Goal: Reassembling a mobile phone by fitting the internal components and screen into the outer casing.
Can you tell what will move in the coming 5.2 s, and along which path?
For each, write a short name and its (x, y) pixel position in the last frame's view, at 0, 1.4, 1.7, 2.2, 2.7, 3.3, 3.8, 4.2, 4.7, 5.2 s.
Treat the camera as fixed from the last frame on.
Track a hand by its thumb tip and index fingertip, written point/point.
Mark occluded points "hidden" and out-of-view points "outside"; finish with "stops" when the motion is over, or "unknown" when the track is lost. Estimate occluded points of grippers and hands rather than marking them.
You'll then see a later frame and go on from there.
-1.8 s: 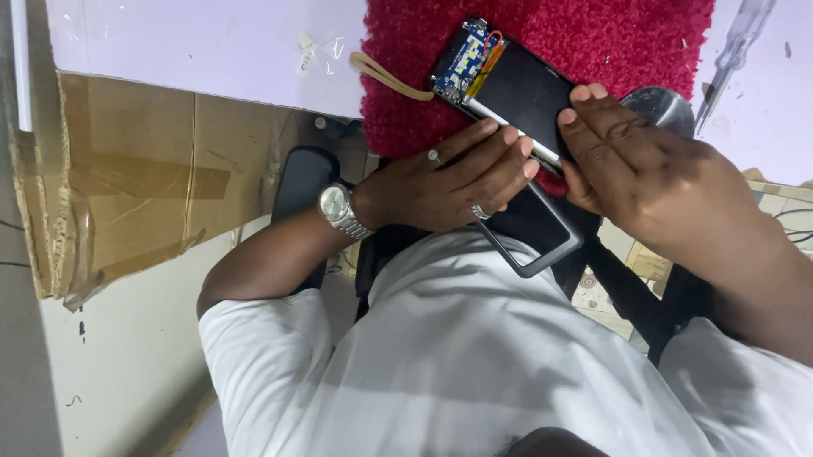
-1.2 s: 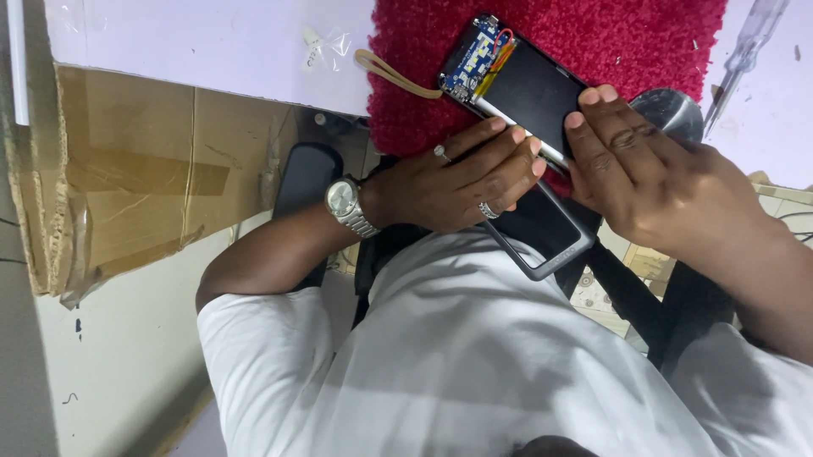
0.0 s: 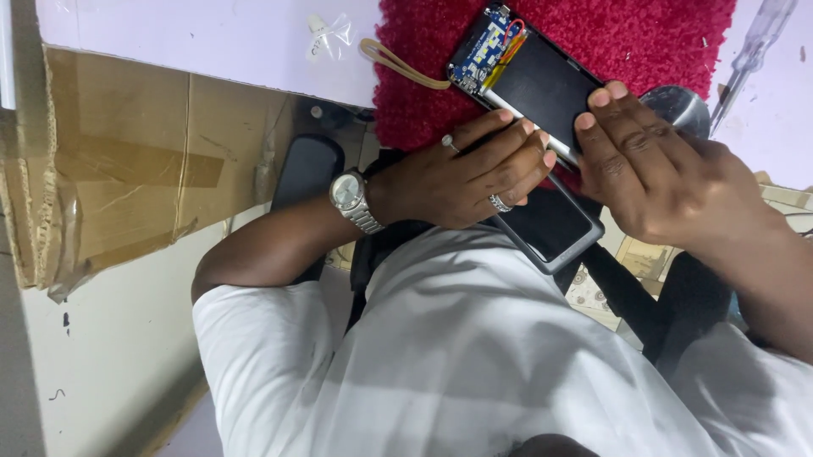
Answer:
open black device body with battery, circuit board and strap: (536, 91) (539, 87) (536, 86) (550, 186) (516, 84) (548, 163) (569, 167) (545, 179) (534, 173) (516, 170)
black casing frame with indicator numbers: (530, 212) (533, 223) outside outside stops
thin black screen panel: (549, 93) (551, 90) (550, 92) (575, 203) (531, 82) (577, 166) (589, 177) (567, 187) (553, 182) (538, 183)
left hand: (532, 202)/(553, 157) (528, 203)/(548, 161) (486, 24)/outside (594, 124)/(637, 53) (508, 88)/(544, 36) (512, 266)/(556, 64) (529, 269)/(592, 73) (542, 223)/(571, 80) (528, 215)/(562, 75) (510, 208)/(541, 80)
right hand: (570, 150)/(585, 113) (570, 158)/(596, 115) (539, 166)/(623, 36) (613, 219)/(590, 139) (621, 91)/outside (549, 225)/(628, 112) (536, 220)/(630, 118) (555, 233)/(606, 133) (503, 210)/(586, 124) (512, 207)/(564, 123)

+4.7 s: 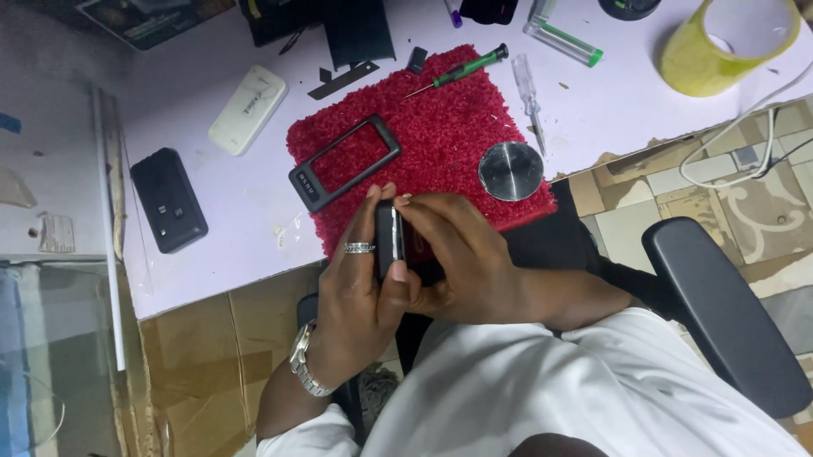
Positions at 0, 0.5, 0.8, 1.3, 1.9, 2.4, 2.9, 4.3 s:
left hand: (398, 263)/(373, 188) (397, 266)/(368, 195) (403, 267)/(372, 195) (402, 274)/(366, 199) (406, 273)/(369, 200) (406, 274)/(367, 200) (410, 275)/(365, 203) (405, 278)/(373, 202)
right hand: (381, 268)/(398, 202) (390, 264)/(388, 208) (394, 266)/(390, 209) (391, 274)/(393, 212) (396, 269)/(395, 211) (396, 270)/(399, 205) (398, 271)/(400, 207) (406, 274)/(403, 210)

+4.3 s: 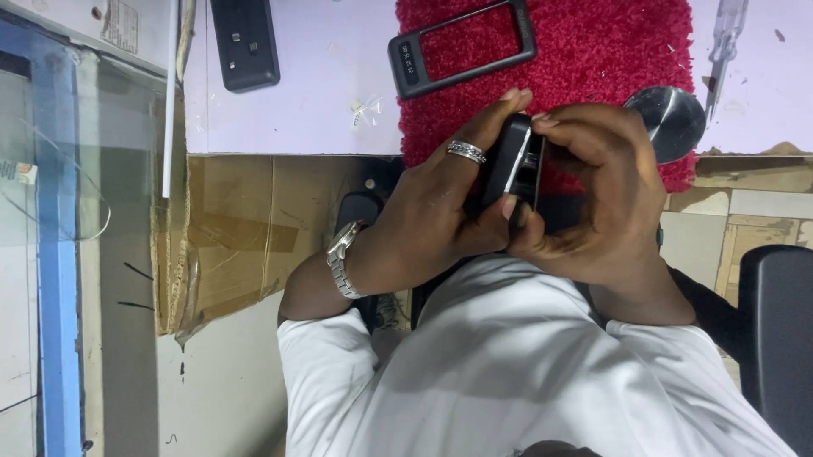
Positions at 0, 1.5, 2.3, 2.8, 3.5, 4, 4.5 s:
open black device body with battery, circuit board and strap: (508, 163) (499, 176) (494, 175) (500, 174) (494, 168) (491, 170) (487, 167)
left hand: (520, 202)/(514, 99) (515, 190)/(513, 99) (528, 198)/(512, 107) (530, 201)/(515, 108) (524, 188)/(511, 102) (521, 188)/(508, 107) (515, 186)/(505, 108)
right hand: (524, 198)/(549, 121) (518, 211)/(523, 130) (513, 196)/(511, 128) (517, 180)/(532, 126) (518, 164)/(534, 124) (517, 161)/(531, 119) (523, 159)/(532, 124)

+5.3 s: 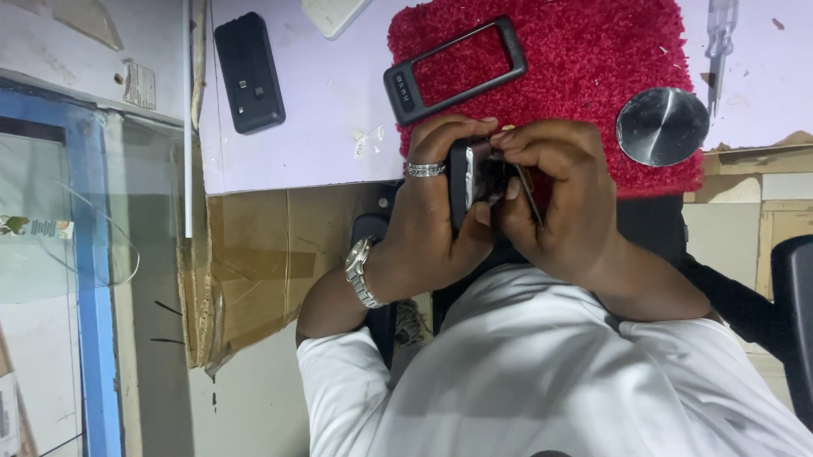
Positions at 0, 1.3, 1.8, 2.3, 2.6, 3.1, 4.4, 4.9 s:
open black device body with battery, circuit board and strap: (466, 184) (560, 137) (553, 137) (551, 136) (552, 131) stops
thin black screen panel: (530, 193) (557, 165) (548, 163) (543, 164) (547, 157) (541, 156) (533, 126) (528, 126)
left hand: (484, 196)/(477, 130) (537, 219)/(520, 130) (538, 196)/(545, 133) (535, 205)/(512, 148) (535, 191)/(520, 135) (521, 192)/(524, 131) (521, 160)/(542, 87) (516, 160)/(525, 90)
right hand: (517, 179)/(518, 152) (575, 202)/(615, 57) (559, 203)/(589, 66) (564, 194)/(587, 70) (558, 194)/(587, 68) (560, 187)/(583, 69) (558, 189)/(575, 75) (561, 187)/(581, 74)

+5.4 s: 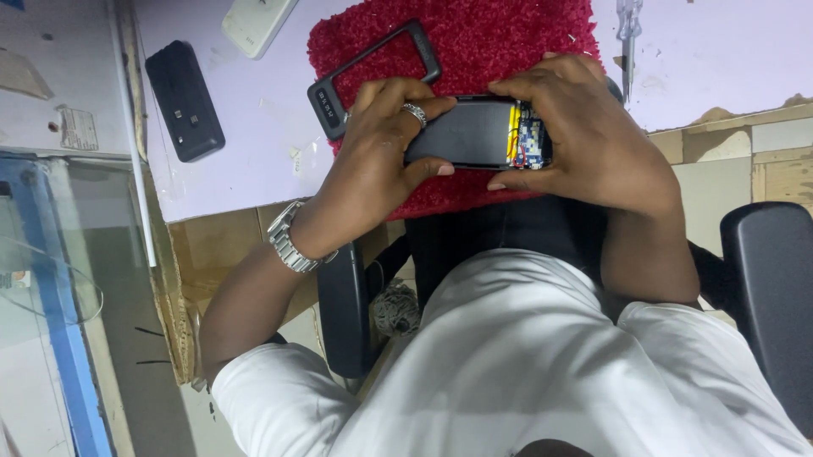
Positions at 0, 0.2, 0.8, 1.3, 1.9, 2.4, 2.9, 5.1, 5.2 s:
open black device body with battery, circuit board and strap: (478, 132) (478, 133) (482, 131) (482, 128) (480, 129) (482, 132) (487, 129) (350, 173) (359, 170)
black casing frame with indicator numbers: (375, 79) (375, 79) (375, 79) (375, 79) (375, 79) (375, 79) (375, 79) hidden (420, 131)
thin black screen panel: (459, 133) (461, 133) (466, 131) (466, 129) (466, 130) (465, 134) (472, 131) (371, 188) (379, 186)
left hand: (454, 166)/(453, 98) (454, 165)/(455, 97) (461, 163)/(462, 98) (464, 163)/(458, 100) (470, 157)/(461, 99) (469, 159)/(462, 97) (476, 163)/(464, 121) (294, 215)/(377, 115) (309, 207)/(382, 123)
right hand: (491, 190)/(492, 86) (491, 189)/(493, 88) (490, 189)/(494, 86) (491, 173)/(498, 93) (491, 161)/(503, 108) (474, 177)/(472, 123) (479, 163)/(475, 123) unknown

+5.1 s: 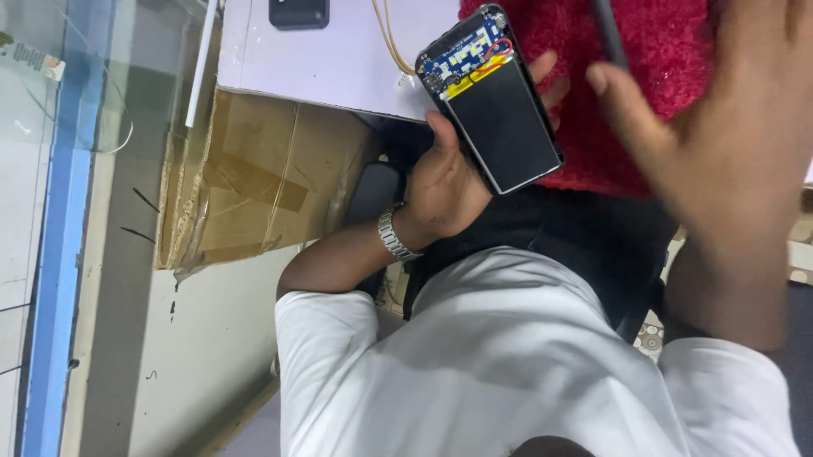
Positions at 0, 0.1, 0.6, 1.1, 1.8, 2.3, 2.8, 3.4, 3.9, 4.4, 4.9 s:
open black device body with battery, circuit board and strap: (490, 100) (492, 103) (506, 123) (503, 127) (509, 139) (491, 120) (481, 131) (484, 135) (486, 130) (482, 107) (479, 110)
black casing frame with indicator numbers: hidden (613, 78) (504, 122) (501, 126) (509, 137) (490, 116) (478, 128) (476, 128) (481, 125) (606, 69) (587, 69)
thin black screen panel: (503, 124) (505, 127) (512, 142) (508, 146) (515, 159) (501, 139) (493, 153) (498, 154) (500, 148) (498, 125) (490, 125)
left hand: (437, 115)/(526, 57) (441, 116)/(523, 68) (444, 127)/(521, 106) (442, 135)/(522, 110) (476, 142)/(492, 96) (452, 130)/(468, 85) (507, 188)/(485, 113) (462, 218)/(438, 116) (448, 203)/(446, 100) (430, 127)/(482, 84) (430, 111)/(511, 80)

